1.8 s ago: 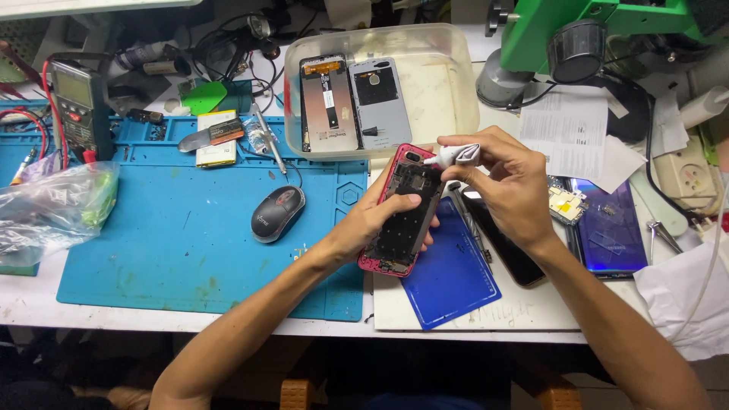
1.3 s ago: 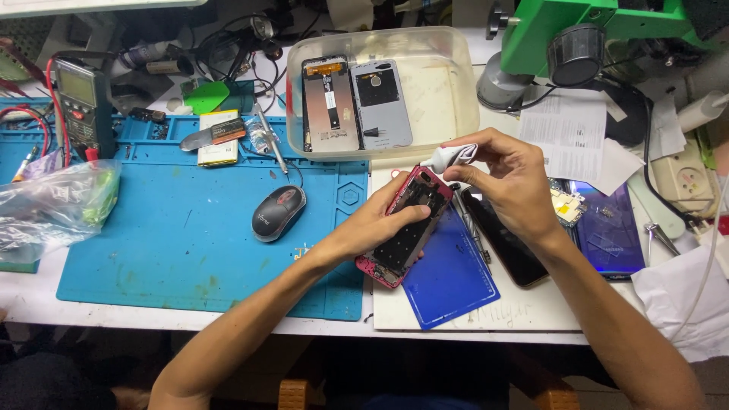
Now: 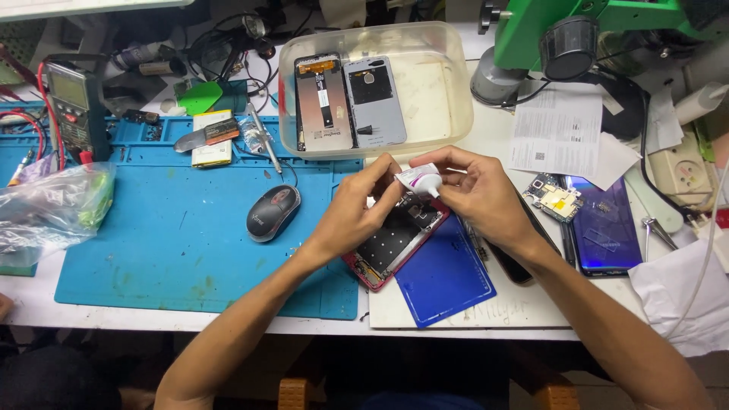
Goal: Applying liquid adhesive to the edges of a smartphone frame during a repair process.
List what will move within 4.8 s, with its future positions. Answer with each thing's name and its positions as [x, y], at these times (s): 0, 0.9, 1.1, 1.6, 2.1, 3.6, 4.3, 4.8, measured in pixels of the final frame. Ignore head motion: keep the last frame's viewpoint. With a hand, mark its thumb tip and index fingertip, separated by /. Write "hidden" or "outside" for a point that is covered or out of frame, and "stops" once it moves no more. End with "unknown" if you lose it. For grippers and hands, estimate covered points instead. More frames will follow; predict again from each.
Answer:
white glue tube: [420, 180] [422, 180] [427, 178] [408, 174] [420, 175] [463, 136] [435, 167] [429, 173]
left hand: [401, 182]/[400, 185] [408, 190]/[409, 205] [409, 189]/[407, 206] [399, 175]/[406, 199] [411, 193]/[421, 203] [414, 228]/[417, 178] [395, 170]/[431, 179] [393, 175]/[436, 182]
right hand: [417, 187]/[408, 157] [414, 191]/[418, 183] [423, 187]/[426, 183] [416, 190]/[412, 180] [421, 182]/[422, 141] [451, 148]/[451, 120] [433, 171]/[425, 153] [433, 173]/[423, 165]

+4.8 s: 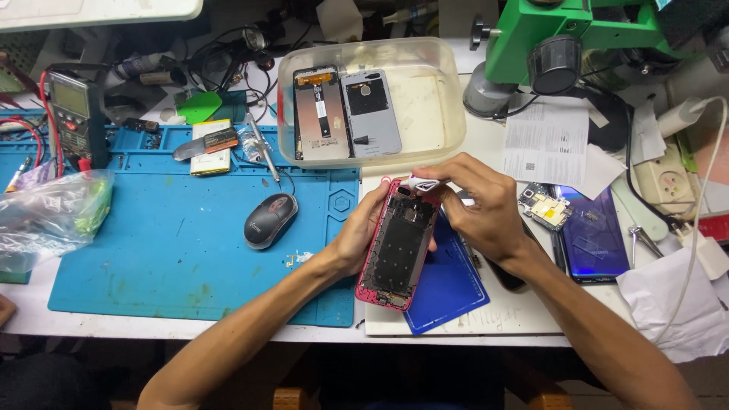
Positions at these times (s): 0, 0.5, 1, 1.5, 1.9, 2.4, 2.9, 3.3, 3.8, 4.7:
left hand: [388, 185]/[430, 192] [390, 185]/[431, 195] [390, 184]/[431, 195] [392, 183]/[434, 200] [392, 182]/[434, 200] [386, 184]/[427, 192] [387, 184]/[427, 191] [384, 185]/[425, 186] [380, 181]/[424, 180] [377, 173]/[421, 176]

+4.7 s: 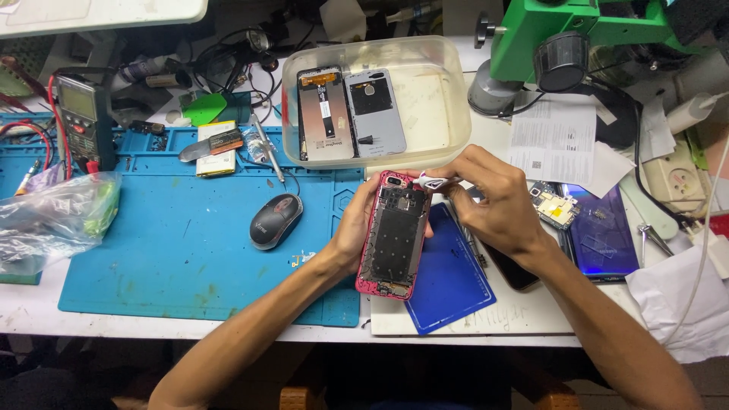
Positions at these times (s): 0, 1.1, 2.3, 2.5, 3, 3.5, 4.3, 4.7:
left hand: [382, 173]/[426, 176] [381, 179]/[423, 177] [384, 181]/[427, 179] [383, 181]/[427, 176] [384, 181]/[428, 176] [381, 181]/[428, 176] [370, 173]/[424, 165] [364, 171]/[418, 159]
right hand: [443, 182]/[435, 180] [426, 195]/[410, 174] [430, 188]/[425, 177] [432, 188]/[427, 180] [431, 191]/[429, 183] [432, 193]/[432, 182] [436, 189]/[434, 179] [437, 186]/[438, 178]

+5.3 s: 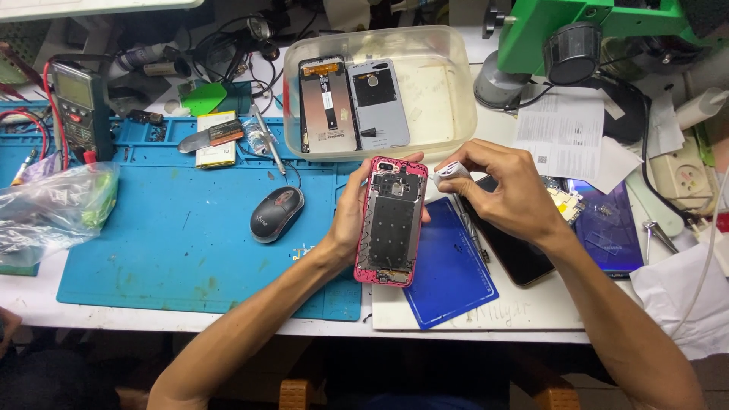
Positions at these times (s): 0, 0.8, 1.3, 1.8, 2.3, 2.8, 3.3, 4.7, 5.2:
pink smartphone frame: [391, 221] [386, 220] [382, 215] [378, 209] [375, 206] [375, 206] [373, 203] [364, 192] [360, 189]
white glue tube: [450, 173] [447, 178] [441, 183] [434, 189] [431, 196] [429, 198] [428, 201] [422, 216] [421, 226]
left hand: [364, 160]/[423, 154] [369, 156]/[418, 175] [361, 143]/[408, 166] [346, 150]/[398, 171] [343, 141]/[399, 161] [343, 138]/[398, 158] [335, 140]/[396, 158] [325, 142]/[380, 157] [319, 136]/[376, 153]
right hand: [443, 183]/[443, 174] [437, 190]/[439, 180] [430, 195]/[432, 185] [426, 198]/[426, 189] [422, 203]/[422, 193] [422, 209]/[420, 198] [420, 215]/[419, 204] [412, 229]/[412, 219] [415, 238]/[412, 229]

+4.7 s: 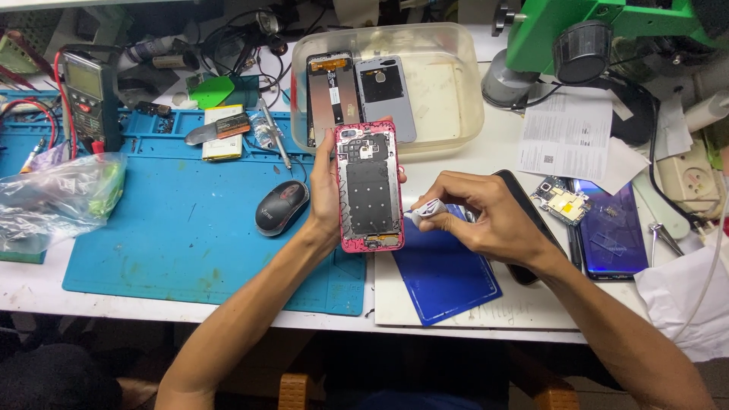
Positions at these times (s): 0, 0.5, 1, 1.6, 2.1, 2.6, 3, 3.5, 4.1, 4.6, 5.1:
pink smartphone frame: [369, 187] [366, 184] [375, 191] [387, 204] [388, 205] [386, 205] stops
white glue tube: [427, 211] [426, 221] [449, 172] [452, 161] [450, 164] [445, 166] [444, 168] [445, 168] [444, 173] [437, 181] [433, 189]
left hand: [331, 135]/[387, 151] [326, 129]/[382, 148] [336, 126]/[404, 138] [363, 145]/[418, 141] [362, 149]/[420, 144] [361, 149]/[417, 143] [359, 146]/[416, 141] [357, 145]/[416, 139] [357, 146]/[413, 142] [357, 142]/[412, 143] [353, 137]/[410, 147]
right hand: [417, 224]/[417, 214] [419, 233]/[417, 224] [438, 184]/[432, 168] [439, 169]/[436, 153] [439, 172]/[436, 159] [433, 176]/[430, 161] [431, 178]/[430, 163] [434, 178]/[433, 165] [434, 183]/[432, 172] [430, 191]/[428, 181] [426, 197]/[426, 190]

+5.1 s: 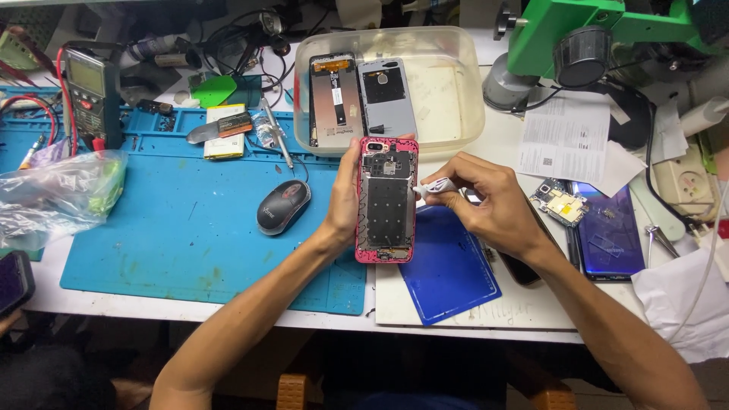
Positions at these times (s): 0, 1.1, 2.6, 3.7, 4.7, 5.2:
pink smartphone frame: [386, 199] [383, 196] [375, 187] [372, 190] [368, 206] [348, 153]
white glue tube: [436, 188] [433, 192] [430, 205] [479, 142] [443, 203] [443, 203]
left hand: [357, 136]/[414, 147] [352, 134]/[405, 144] [339, 136]/[399, 154] [336, 122]/[404, 143] [354, 130]/[422, 171] [292, 104]/[371, 115]
right hand: [429, 197]/[429, 189] [424, 199]/[426, 194] [418, 209]/[419, 210] [466, 148]/[475, 108] [439, 172]/[433, 132] [420, 117]/[439, 102]

